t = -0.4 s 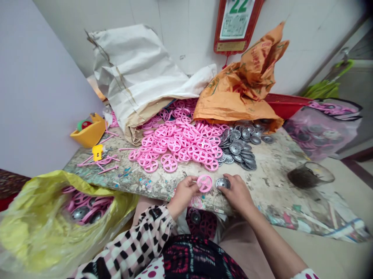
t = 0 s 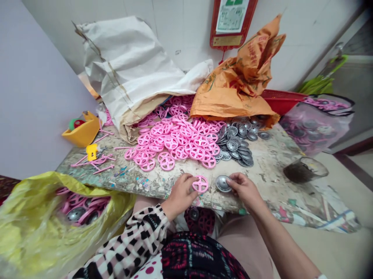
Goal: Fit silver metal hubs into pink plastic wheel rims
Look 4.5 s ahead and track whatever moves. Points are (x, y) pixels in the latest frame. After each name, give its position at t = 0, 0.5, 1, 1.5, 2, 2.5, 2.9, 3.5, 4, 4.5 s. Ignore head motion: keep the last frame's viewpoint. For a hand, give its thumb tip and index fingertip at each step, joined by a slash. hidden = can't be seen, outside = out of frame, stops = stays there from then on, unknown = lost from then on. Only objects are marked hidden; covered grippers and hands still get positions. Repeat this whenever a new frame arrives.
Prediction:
pink plastic wheel rim: (200, 184) (196, 184) (199, 185) (204, 209) hidden hidden hidden hidden hidden hidden
silver metal hub: (223, 184) (197, 183) (199, 188) (204, 209) hidden hidden hidden hidden hidden hidden
pink plastic wheel rim: (209, 161) (209, 161) (209, 161) (209, 161) (209, 161) (209, 162) (203, 171) (198, 185) (200, 184) (200, 193)
silver metal hub: hidden hidden hidden hidden hidden (229, 167) (231, 171) (220, 186) (209, 184) (200, 195)
silver metal hub: hidden hidden hidden hidden hidden (236, 173) (241, 174) (221, 173) stops
left hand: (198, 193)/(200, 180) (199, 193)/(195, 179) (198, 191)/(197, 184) (198, 187)/(195, 180) (198, 188)/(197, 184) (204, 170)/(206, 167) (202, 174)/(203, 176) (193, 184)/(190, 184) (195, 183)/(194, 183) (200, 190)/(195, 189)
right hand: (225, 179)/(229, 179) (202, 181)/(198, 176) (201, 186)/(199, 184) (206, 200)/(203, 199) (244, 159)/(250, 159) (228, 171)/(234, 164) (230, 174)/(235, 172) (218, 193)/(219, 184) (215, 182)/(213, 175) (203, 191)/(202, 187)

